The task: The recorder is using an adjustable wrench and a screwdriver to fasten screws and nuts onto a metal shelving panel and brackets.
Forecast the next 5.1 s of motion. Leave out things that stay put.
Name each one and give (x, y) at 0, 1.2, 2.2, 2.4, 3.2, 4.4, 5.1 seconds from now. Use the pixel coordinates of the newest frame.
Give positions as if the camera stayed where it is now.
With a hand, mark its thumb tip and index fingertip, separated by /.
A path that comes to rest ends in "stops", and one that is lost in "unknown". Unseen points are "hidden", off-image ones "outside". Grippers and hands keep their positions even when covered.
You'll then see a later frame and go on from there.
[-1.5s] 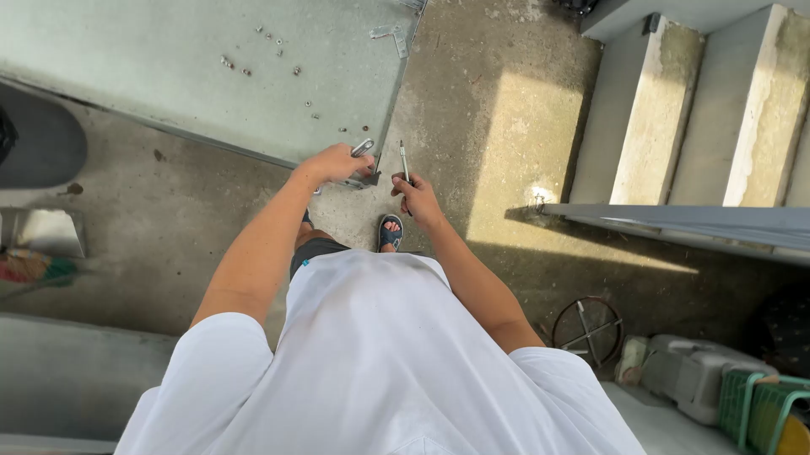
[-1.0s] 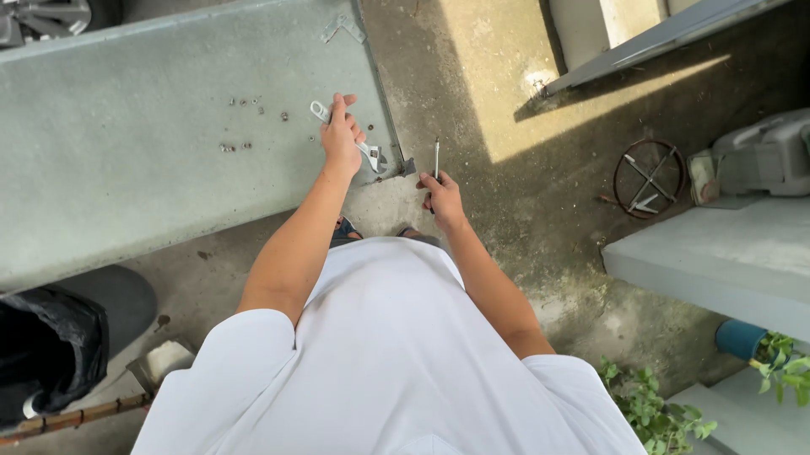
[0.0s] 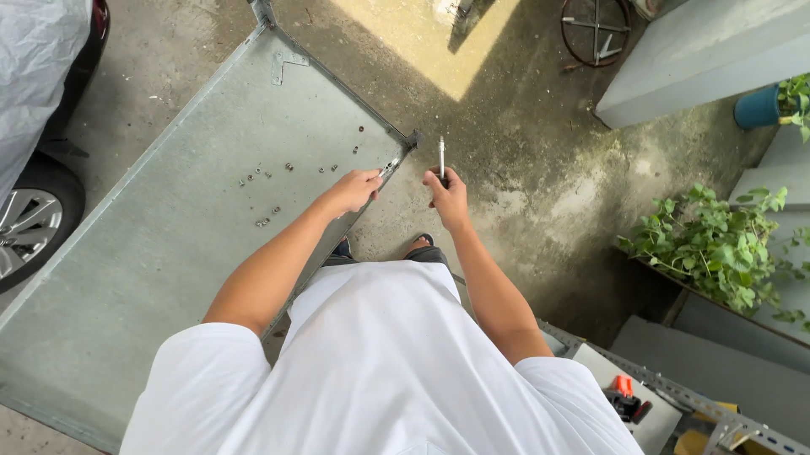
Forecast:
silver adjustable wrench: (371, 183) (384, 168) (392, 167) (391, 167) (392, 170) (395, 170) (398, 167)
black-handled screwdriver: (442, 171) (426, 174) (441, 173) (440, 172) (444, 172) (435, 171) (432, 168)
left hand: (382, 181)/(388, 186) (396, 160)/(398, 169) (403, 161)/(408, 163) (402, 160)/(407, 160) (403, 161)/(407, 160) (405, 168)/(406, 159) (406, 166)/(403, 153)
right hand: (428, 172)/(429, 171) (427, 176)/(418, 174) (443, 166)/(432, 176) (446, 163)/(431, 173) (448, 164)/(434, 174) (438, 167)/(440, 185) (434, 167)/(437, 185)

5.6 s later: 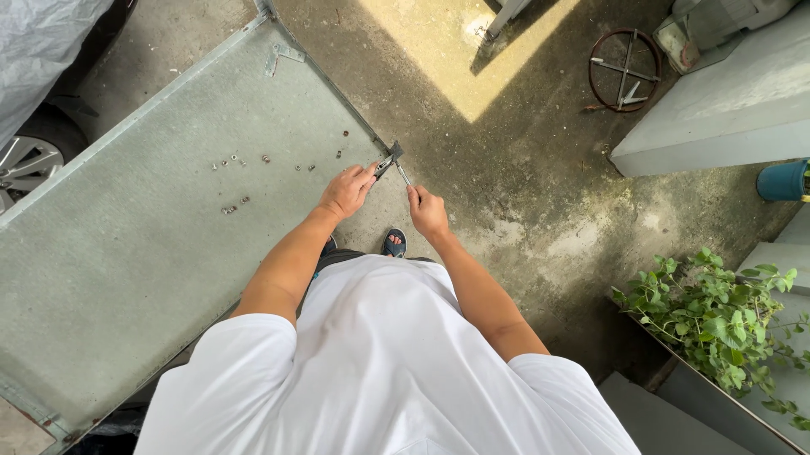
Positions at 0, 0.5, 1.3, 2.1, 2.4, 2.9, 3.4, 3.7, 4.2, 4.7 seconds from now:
black-handled screwdriver: (410, 187) (407, 182) (414, 181) (416, 184) (415, 186) (418, 183) (418, 184) (421, 174) (417, 185) (416, 185)
left hand: (373, 179)/(378, 161) (374, 172)/(369, 171) (375, 164)/(370, 172) (372, 177)/(376, 162) (376, 168)/(374, 170) (374, 173)/(377, 165) (374, 169)/(371, 175) stops
right hand: (409, 188)/(411, 196) (405, 182)/(408, 192) (410, 183)/(402, 187) (417, 189)/(417, 174) (416, 184)/(404, 184) (414, 194)/(414, 178) (431, 178)/(406, 187) (419, 180)/(425, 173) (424, 178)/(413, 194) (419, 176)/(414, 193)

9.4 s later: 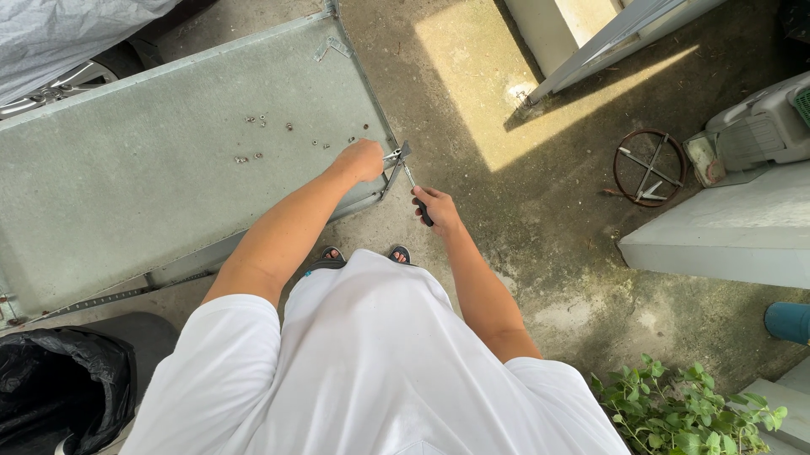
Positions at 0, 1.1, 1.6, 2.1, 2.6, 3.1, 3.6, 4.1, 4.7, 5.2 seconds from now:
silver adjustable wrench: (376, 162) (372, 168) (346, 177) (335, 189) (347, 185) (347, 185) (350, 189) (343, 194) (331, 185) (337, 178)
black-handled screwdriver: (416, 193) (420, 176) (423, 176) (431, 178) (429, 176) (431, 171) (432, 191) (396, 165) (362, 161) (367, 160)
left hand: (371, 167)/(368, 169) (377, 169)/(371, 176) (353, 179)/(353, 185) (344, 187)/(343, 196) (350, 201)/(352, 189) (351, 200)/(349, 188) (360, 185)/(352, 195) (355, 191)/(348, 201) (347, 178)/(344, 191) (351, 175)/(347, 174)
right hand: (416, 187)/(411, 194) (413, 164)/(405, 170) (412, 167)/(409, 173) (419, 171)/(417, 176) (420, 170)/(417, 174) (418, 170)/(415, 172) (423, 182)/(420, 190) (377, 180)/(379, 170) (352, 179)/(352, 169) (353, 177)/(356, 167)

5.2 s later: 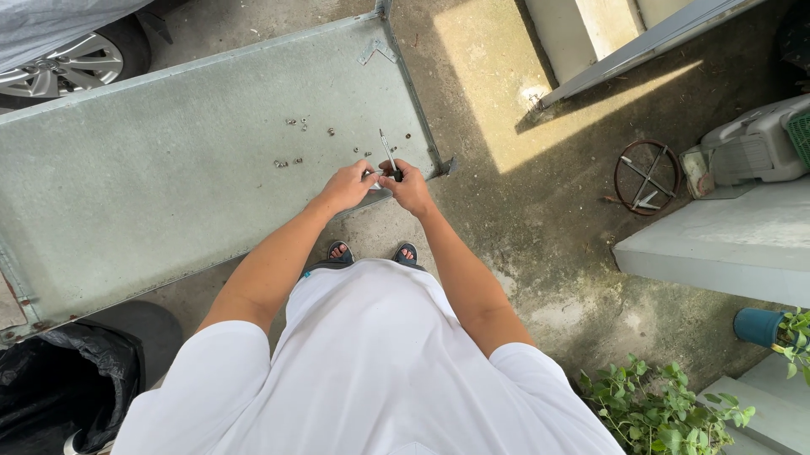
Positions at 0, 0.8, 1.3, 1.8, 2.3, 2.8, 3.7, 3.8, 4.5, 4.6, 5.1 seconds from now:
silver adjustable wrench: (361, 178) (349, 205) (354, 190) (362, 187) (350, 182) (357, 186) (349, 184) (344, 186) (363, 189) stops
black-handled screwdriver: (392, 162) (390, 171) (401, 159) (411, 166) (406, 177) (405, 183) (403, 178) (409, 176) (410, 169) (409, 170) (408, 162)
left hand: (377, 177)/(371, 175) (374, 184)/(376, 187) (375, 182)/(373, 184) (382, 180)/(379, 184) (369, 180)/(360, 176) (370, 180)/(371, 167) (364, 180)/(364, 166) (359, 186)/(354, 167) (384, 183)/(375, 178) (385, 183)/(377, 182) (382, 175)/(381, 184)
right hand: (378, 178)/(380, 169) (382, 181)/(381, 171) (384, 176)/(386, 165) (393, 169)/(395, 166) (401, 186)/(406, 175) (402, 194)/(407, 179) (402, 188)/(406, 173) (405, 185)/(410, 172) (392, 167)/(394, 160) (392, 167)/(393, 162) (396, 158)/(389, 153)

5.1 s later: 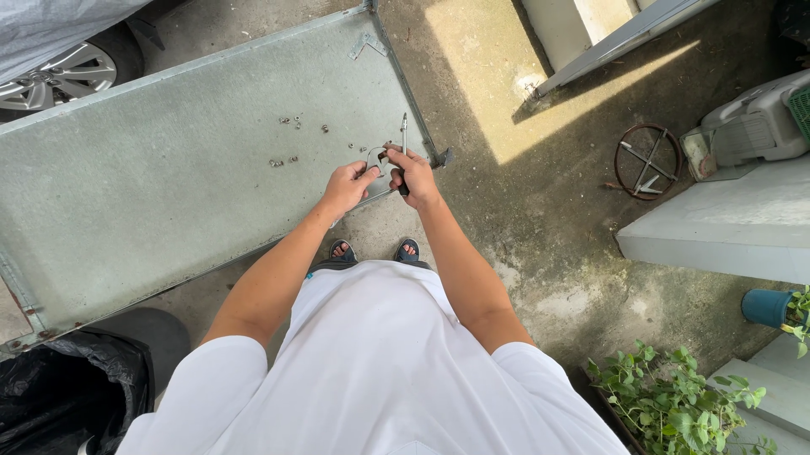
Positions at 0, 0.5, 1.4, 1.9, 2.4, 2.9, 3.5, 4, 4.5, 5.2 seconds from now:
silver adjustable wrench: (358, 179) (345, 173) (361, 184) (362, 186) (370, 186) (349, 178) (312, 181) stops
black-handled screwdriver: (404, 155) (409, 151) (427, 137) (440, 133) (474, 152) (435, 205) (435, 196) (434, 199) (435, 196) (435, 177)
left hand: (378, 170)/(378, 178) (367, 165)/(362, 172) (384, 178)/(375, 190) (383, 179)/(377, 191) (396, 184)/(384, 182) (375, 174)/(369, 167) (344, 184)/(344, 161) (433, 183)/(432, 186) (426, 185)/(422, 179) (416, 169)/(415, 161)
right hand: (392, 151)/(385, 146) (412, 165)/(414, 145) (427, 136)/(438, 117) (442, 128)/(451, 109) (491, 158)/(480, 153) (447, 211)/(439, 206) (442, 204)/(437, 200) (444, 197)/(428, 207) (433, 201)/(434, 196) (423, 168)/(427, 162)

